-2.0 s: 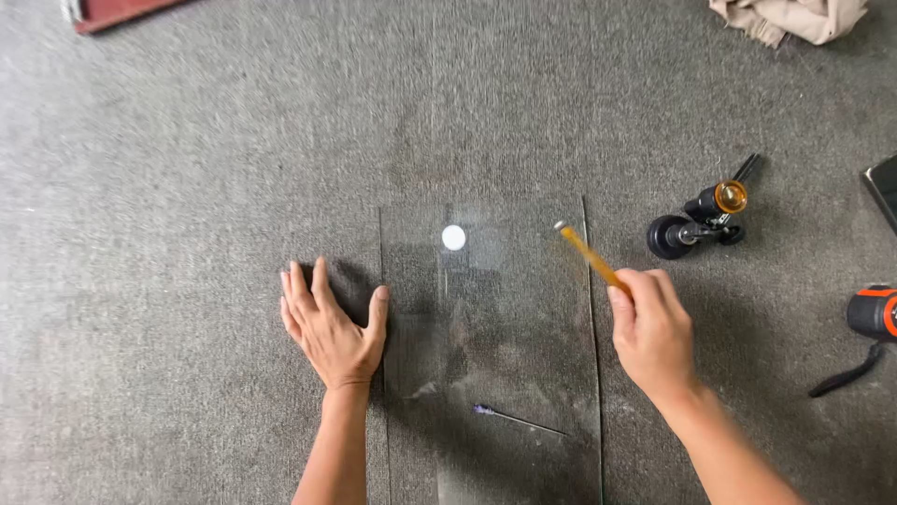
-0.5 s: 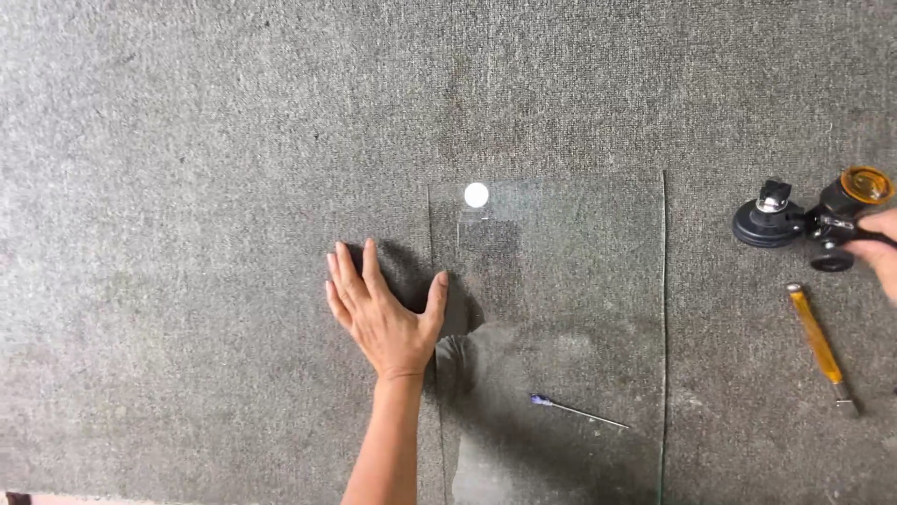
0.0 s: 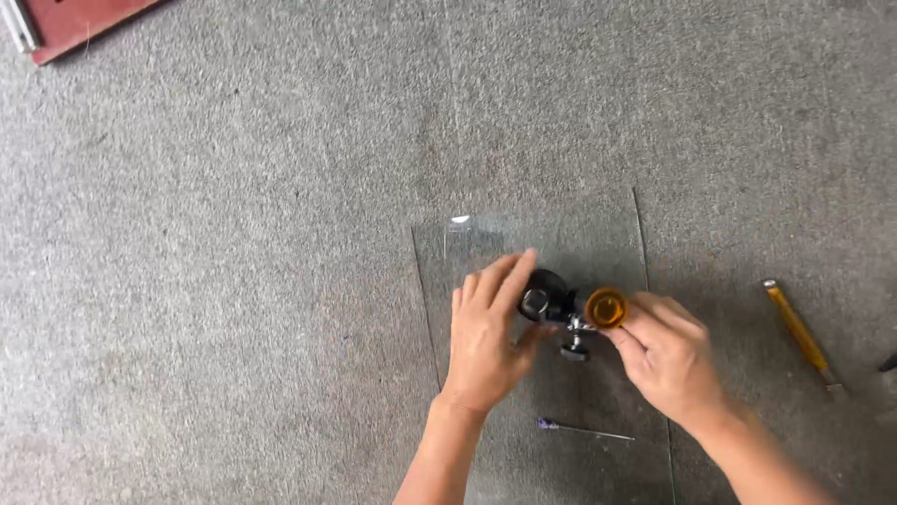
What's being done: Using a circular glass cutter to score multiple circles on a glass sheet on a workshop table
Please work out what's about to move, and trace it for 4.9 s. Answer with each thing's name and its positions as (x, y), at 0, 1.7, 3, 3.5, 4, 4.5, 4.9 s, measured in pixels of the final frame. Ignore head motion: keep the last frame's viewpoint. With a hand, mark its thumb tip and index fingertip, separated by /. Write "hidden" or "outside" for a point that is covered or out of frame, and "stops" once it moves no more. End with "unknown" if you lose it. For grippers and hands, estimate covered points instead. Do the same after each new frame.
black circular glass cutter with amber cap: (577, 309) (531, 225) (467, 249) (465, 276) (482, 252) (392, 233) (380, 251)
left hand: (558, 324)/(534, 252) (506, 256)/(495, 231) (445, 268)/(436, 239) (448, 276)/(411, 247) (462, 278)/(431, 245) (440, 272)/(426, 255) (420, 277)/(417, 259)
right hand: (604, 326)/(608, 309) (651, 188)/(652, 176) (607, 248)/(603, 242) (559, 319)/(560, 315) (601, 256)/(597, 249) (454, 149)/(448, 125) (444, 135)/(435, 119)

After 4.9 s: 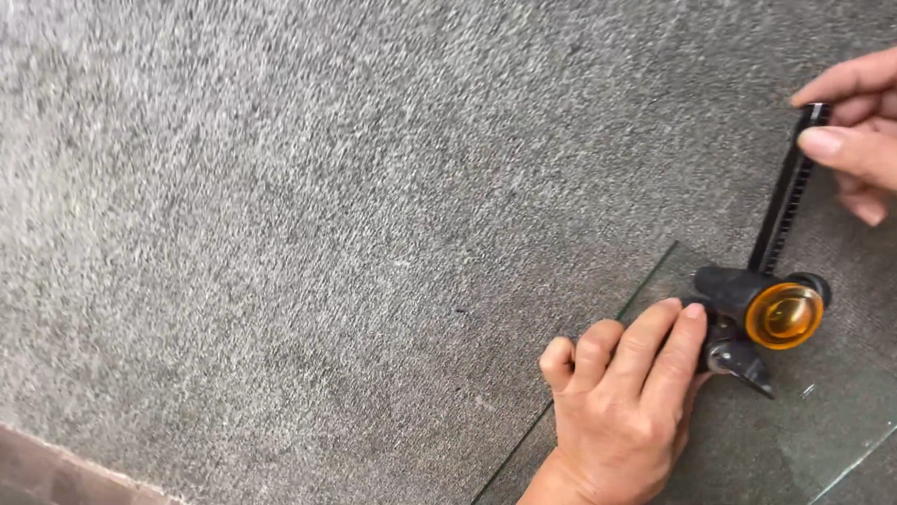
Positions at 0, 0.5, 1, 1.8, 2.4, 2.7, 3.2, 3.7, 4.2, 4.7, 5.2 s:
black circular glass cutter with amber cap: (750, 309) (751, 310) (696, 327) (710, 323) (756, 342) (708, 374) (668, 377) (756, 408) (735, 383) (737, 383) (720, 374)
left hand: (715, 362)/(695, 312) (715, 363)/(697, 316) (670, 360)/(666, 389) (668, 339)/(669, 369) (735, 374)/(715, 313) (697, 355)/(736, 306) (627, 355)/(700, 296) (686, 365)/(731, 303) (704, 366)/(721, 300) (692, 348)/(748, 303) (704, 360)/(732, 298)
right hand: (806, 135)/(800, 96) (793, 142)/(786, 105) (590, 210)/(562, 194) (628, 197)/(611, 158) (892, 271)/outside (807, 440)/(803, 445) (731, 484)/(728, 480) (867, 459)/(886, 441) (754, 389)/(796, 376) (786, 375)/(787, 380) (779, 346)/(771, 385)

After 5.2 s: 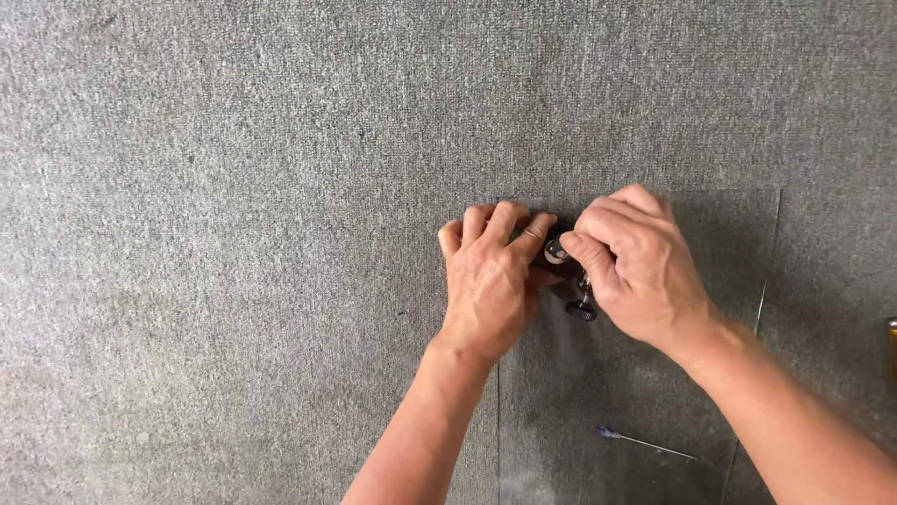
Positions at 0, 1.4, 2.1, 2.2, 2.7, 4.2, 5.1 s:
black circular glass cutter with amber cap: (572, 269) (612, 280) stops
thin metal swab with purple tip: (646, 443) (669, 459) (692, 349) (690, 357) (644, 247) (655, 205) hidden
left hand: (560, 265)/(553, 216) (475, 354)/(413, 317) (453, 308)/(389, 284) (450, 307)/(388, 283) (454, 310)/(391, 282) (441, 313)/(383, 286) unknown
right hand: (563, 237)/(590, 260) (692, 471)/(720, 471) (709, 360)/(725, 360) (716, 360)/(730, 365) (695, 248)/(685, 249) (710, 183)/(687, 185) outside/(268, 504)

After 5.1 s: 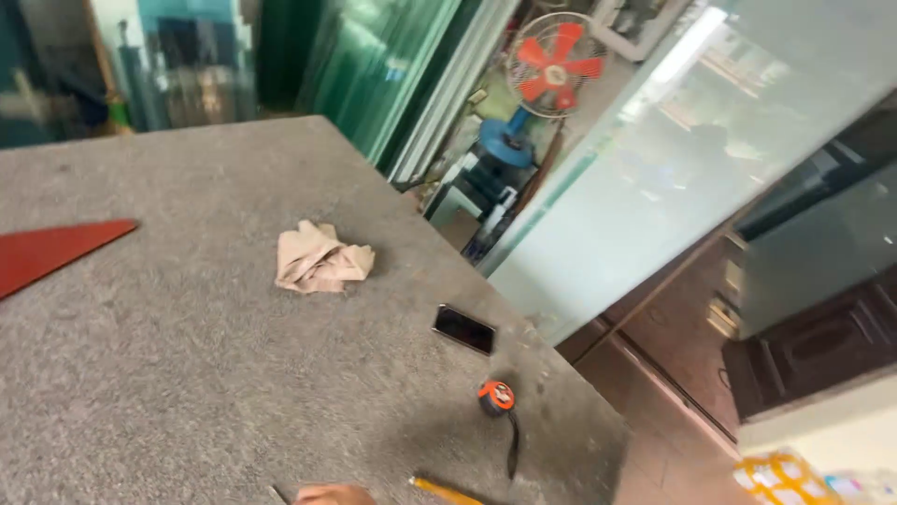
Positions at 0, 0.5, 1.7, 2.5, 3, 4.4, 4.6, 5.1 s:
black circular glass cutter with amber cap: (535, 311) (535, 311) (535, 311) (535, 311) (550, 320) (477, 330) (490, 378) (508, 313)
thin metal swab with purple tip: hidden hidden (534, 376) (644, 436) (642, 429) stops
right hand: outside outside (553, 427)/(550, 427) (656, 462)/(671, 454) (599, 343)/(612, 337) (479, 390)/(494, 392) (506, 395)/(493, 370) (484, 335)/(451, 241)

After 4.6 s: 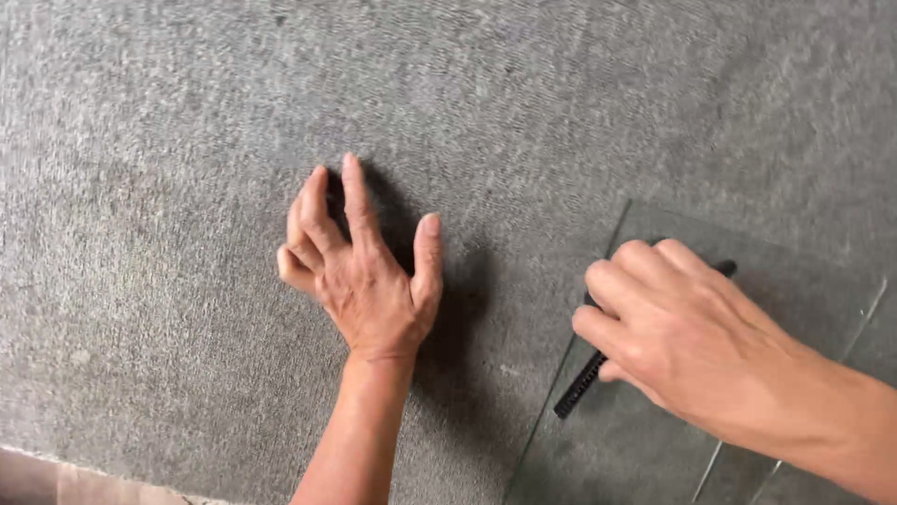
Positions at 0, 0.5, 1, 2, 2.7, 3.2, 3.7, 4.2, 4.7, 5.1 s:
black circular glass cutter with amber cap: (610, 344) (642, 266) (708, 232) (680, 284) (689, 298) (629, 280) (618, 280) (725, 408) (477, 361) (466, 343)
yellow pen-style glass cutter: outside outside outside outside outside outside outside outside (726, 310) (700, 284)
left hand: (437, 217)/(349, 161) (434, 216)/(337, 165) (426, 217)/(340, 164) (438, 211)/(346, 154) (610, 281)/(647, 188) (624, 270)/(643, 216) (607, 260)/(623, 230) (680, 421)/(705, 397) (475, 404)/(455, 378) (478, 380)/(452, 356)
right hand: (606, 364)/(624, 338) (588, 281)/(601, 143) (719, 195)/(855, 111) (707, 314)/(776, 317) (700, 252)/(705, 219) (649, 241)/(658, 247) (635, 232)/(639, 230) (866, 458)/outside (750, 341)/(768, 333) (727, 317)/(747, 324)

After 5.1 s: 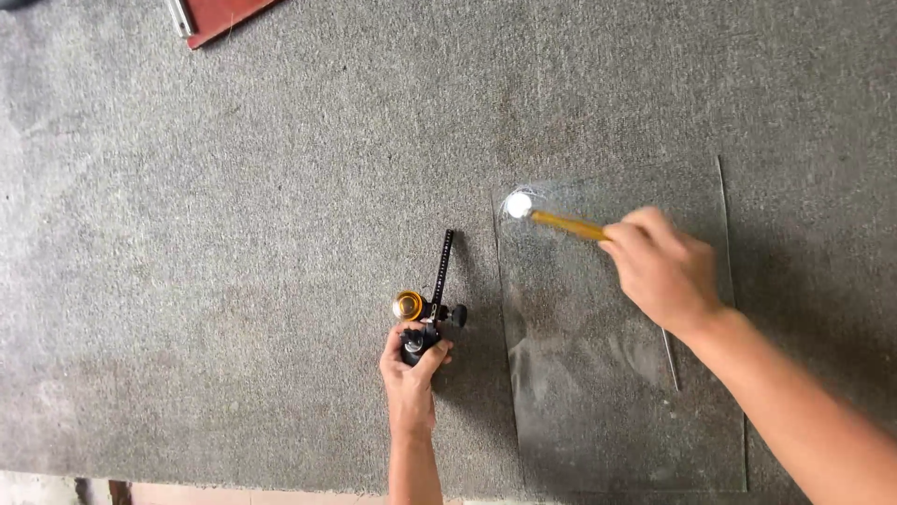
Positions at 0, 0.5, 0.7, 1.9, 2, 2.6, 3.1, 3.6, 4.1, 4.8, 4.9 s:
black circular glass cutter with amber cap: (425, 318) (439, 309) (428, 306) (417, 308) (414, 309) (534, 320) (716, 301) (722, 298) (711, 325) (721, 307) (721, 306)
yellow pen-style glass cutter: (582, 229) (851, 245) (855, 257) (846, 267) stops
thin metal swab with purple tip: (669, 351) (669, 351) (669, 351) (816, 357) (811, 356) (837, 327) hidden hidden hidden hidden hidden
left hand: (444, 344)/(424, 333) (458, 342)/(441, 339) (449, 325)/(439, 313) (443, 323)/(406, 318) (439, 324)/(398, 314) (553, 349)/(528, 316) (687, 321)/(698, 274) (705, 312)/(674, 272) (686, 332)/(672, 277) (673, 320)/(667, 270) (676, 318)/(659, 268)
right hand: (599, 241)/(611, 240) (865, 279)/(873, 276) (843, 294)/(865, 288) (818, 374)/(829, 377) (821, 374)/(827, 378) (826, 350)/(839, 327) (805, 275)/(808, 280) (822, 290)/(818, 286) (812, 334)/(802, 330) (804, 293)/(791, 296) (803, 293)/(791, 297)

